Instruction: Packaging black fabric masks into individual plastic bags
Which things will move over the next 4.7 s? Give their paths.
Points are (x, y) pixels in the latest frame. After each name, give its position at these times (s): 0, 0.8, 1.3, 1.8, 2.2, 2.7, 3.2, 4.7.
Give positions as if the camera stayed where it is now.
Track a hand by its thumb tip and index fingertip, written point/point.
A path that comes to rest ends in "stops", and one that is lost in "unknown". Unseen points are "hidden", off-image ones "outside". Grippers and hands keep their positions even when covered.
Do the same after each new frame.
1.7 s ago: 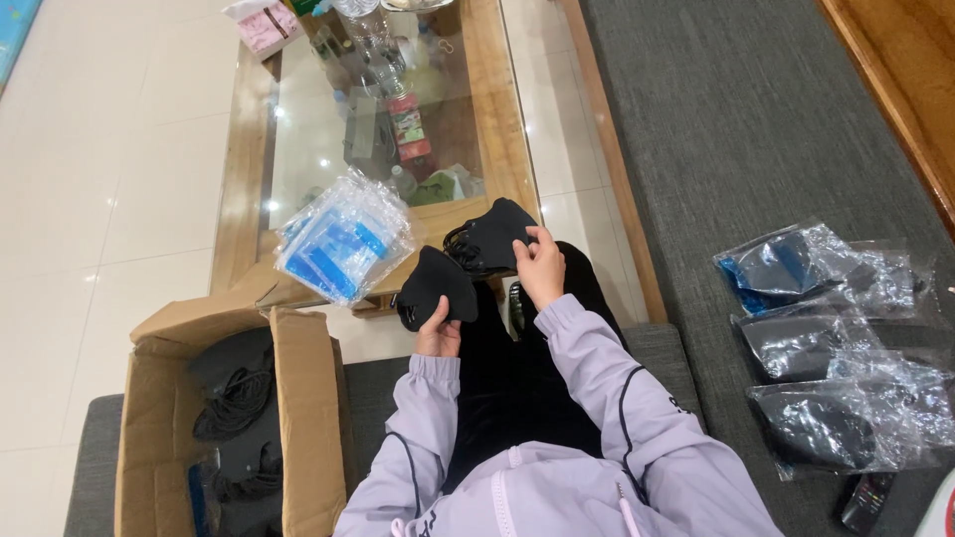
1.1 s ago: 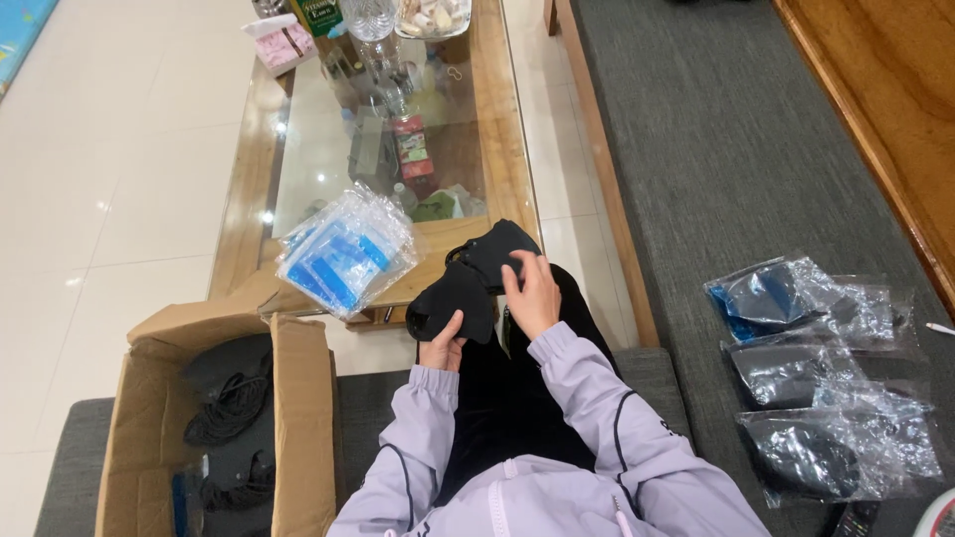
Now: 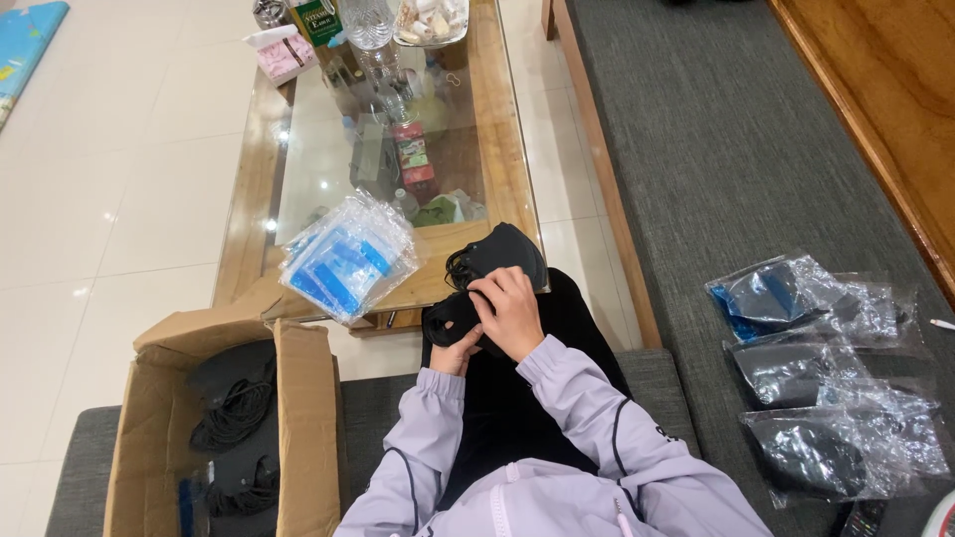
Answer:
bunch of black fabric masks: (454, 319) (438, 304) (434, 302) (438, 302) (445, 302) (452, 314) (451, 317) (443, 306)
black fabric mask: (460, 312) (472, 255) (491, 251) (492, 254) (502, 252) (502, 252) (502, 252) hidden
black fabric mask: hidden (438, 302) (434, 299) (438, 300) (445, 300) (454, 305) (455, 311) (496, 258)
left hand: (489, 322)/(468, 316) (452, 315)/(450, 307) (444, 318)/(442, 317) (447, 313)/(447, 308) (455, 313)/(451, 304) (476, 313)/(460, 300) (479, 310)/(461, 304) (450, 315)/(450, 309)
right hand: (472, 293)/(470, 290) (499, 270)/(501, 262) (516, 262)/(519, 246) (516, 266)/(524, 243) (474, 279)/(478, 263) (461, 291)/(459, 258) (464, 298)/(462, 287) (518, 267)/(528, 242)

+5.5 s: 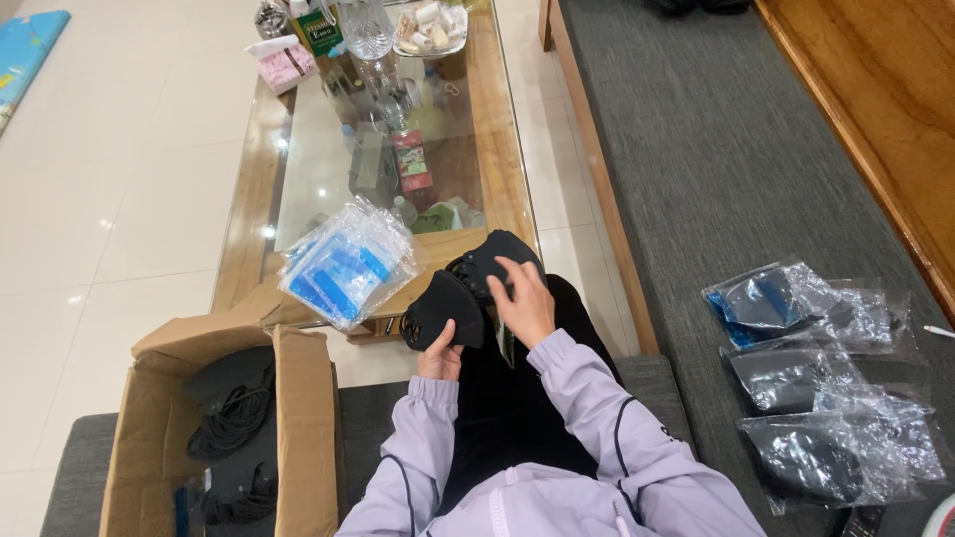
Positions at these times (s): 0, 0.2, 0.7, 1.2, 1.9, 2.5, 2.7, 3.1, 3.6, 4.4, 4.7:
black fabric mask: (445, 310) (447, 312) (455, 313) (451, 321) (443, 315) (487, 261) stops
left hand: (454, 323)/(450, 313) (457, 321)/(445, 307) (476, 328)/(457, 318) (477, 326)/(456, 314) (457, 323)/(438, 307) (439, 324)/(434, 314) (445, 331)/(443, 321) (449, 331)/(450, 322) (453, 327)/(438, 313) (457, 326)/(436, 311) (465, 334)/(448, 318)
right hand: (490, 279)/(496, 259) (459, 307)/(468, 270) (466, 302)/(463, 266) (461, 305)/(460, 296) (470, 309)/(465, 301) (510, 278)/(513, 265) (514, 278)/(522, 263) (515, 283)/(520, 260) (505, 281)/(521, 258) (459, 321)/(461, 283) (463, 318)/(468, 279)

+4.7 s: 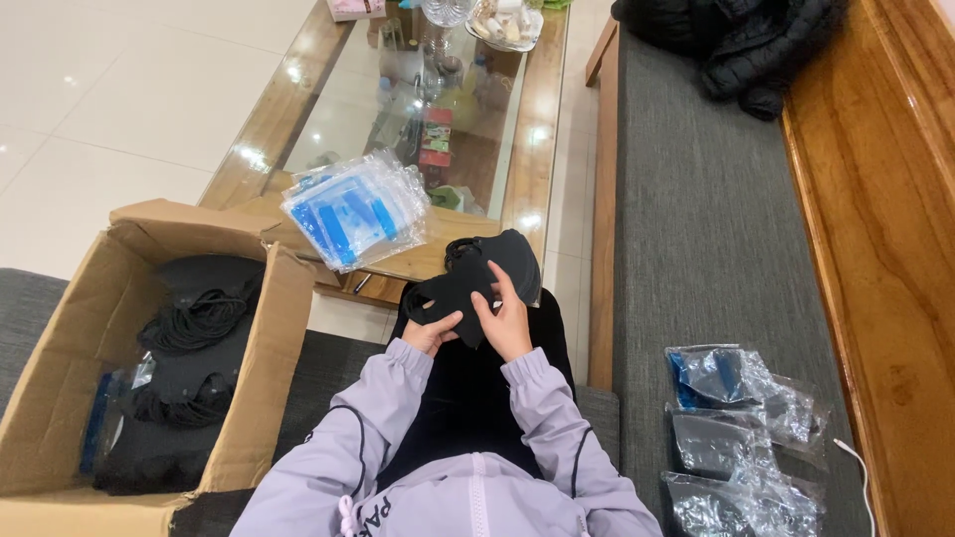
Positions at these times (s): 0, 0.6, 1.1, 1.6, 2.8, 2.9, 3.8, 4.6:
black fabric mask: (454, 291) (455, 304) (452, 280) (477, 266) (517, 254) stops
black fabric mask: hidden hidden hidden hidden (447, 289) (447, 288) (462, 290) (465, 304)
left hand: (466, 314)/(451, 294) (474, 320)/(455, 313) (460, 300)/(440, 285) (464, 305)/(448, 297) (459, 307)/(449, 298) (460, 307)/(450, 297) (478, 312)/(465, 295) (482, 326)/(473, 307)
right hand: (475, 297)/(491, 263) (477, 290)/(475, 286) (471, 304)/(469, 295) (502, 286)/(500, 278) (513, 281)/(516, 262) (512, 281)/(516, 262) (479, 294)/(501, 256) (491, 289)/(488, 285)

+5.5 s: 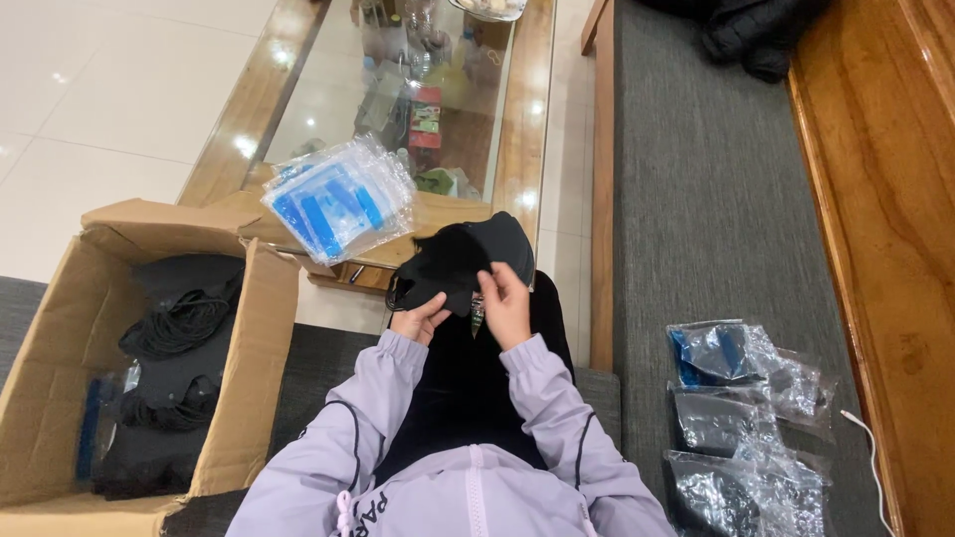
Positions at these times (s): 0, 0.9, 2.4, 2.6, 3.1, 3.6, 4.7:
black fabric mask: (452, 260) (491, 244) (486, 260) (486, 260) (486, 260) (486, 260) hidden
black fabric mask: hidden (434, 281) (437, 287) (442, 290) (441, 299) (434, 287) (492, 250)
left hand: (448, 291)/(438, 286) (451, 295)/(434, 279) (457, 300)/(445, 286) (461, 307)/(449, 291) (464, 312)/(448, 293) (454, 297)/(440, 281) (433, 295)/(432, 296)
right hand: (484, 273)/(480, 268) (497, 272)/(503, 247) (458, 291)/(485, 250) (469, 292)/(481, 253) (468, 284)/(466, 270) (455, 298)/(459, 288) (513, 272)/(522, 262)

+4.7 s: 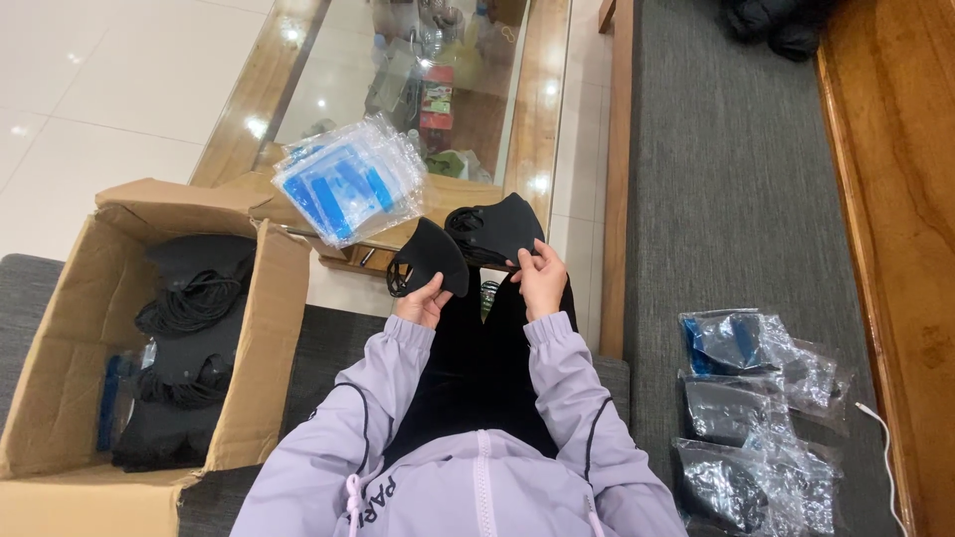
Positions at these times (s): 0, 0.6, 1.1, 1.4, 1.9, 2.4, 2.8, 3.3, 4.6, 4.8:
bunch of black fabric masks: (428, 260) (440, 267) (447, 266) (448, 266) (447, 266) (453, 276) (455, 281) (437, 274) (433, 262) (434, 259)
black fabric mask: (428, 258) (440, 266) (446, 266) (447, 266) (446, 266) (458, 268) (459, 276) (442, 266) (501, 230) (501, 231)
left hand: (441, 274)/(440, 275) (454, 277)/(436, 257) (463, 277)/(442, 259) (462, 274)/(444, 258) (461, 274)/(443, 263) (477, 288)/(464, 273) (476, 297)/(465, 281) (467, 283)/(454, 268) (438, 281)/(436, 272) (444, 275)/(437, 285)
right hand: (521, 252)/(531, 242) (505, 259)/(514, 231) (503, 260)/(514, 230) (503, 260)/(513, 230) (501, 257)/(510, 232) (481, 270)/(489, 237) (481, 262)/(480, 236) (465, 279)/(467, 270) (523, 246)/(533, 238) (521, 251)/(535, 237)

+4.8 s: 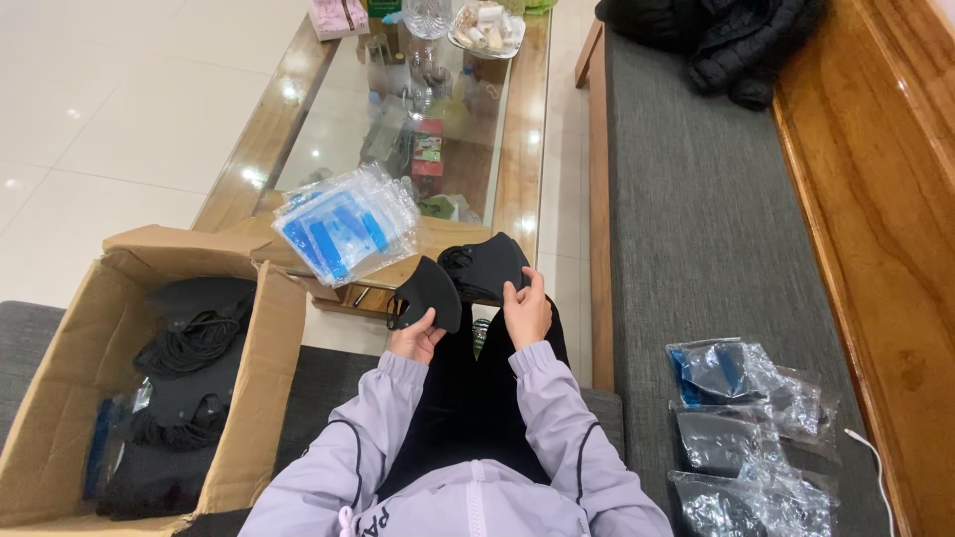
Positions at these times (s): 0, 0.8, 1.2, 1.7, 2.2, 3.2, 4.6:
bunch of black fabric masks: (427, 294) (439, 302) (443, 309) (440, 314) (426, 305) (427, 297) (435, 305)
black fabric mask: (427, 292) (439, 300) (450, 298) (447, 308) (437, 293) (491, 267) (497, 267)
left hand: (436, 308)/(430, 318) (449, 312)/(437, 301) (459, 319)/(447, 306) (462, 325)/(450, 310) (447, 309)/(431, 300) (440, 321)/(426, 312) (454, 312)/(440, 306)
right hand: (510, 285)/(523, 271) (475, 291)/(489, 273) (471, 304)/(476, 281) (463, 298)/(458, 273) (455, 314)/(453, 303) (507, 287)/(523, 270) (470, 294)/(477, 277)

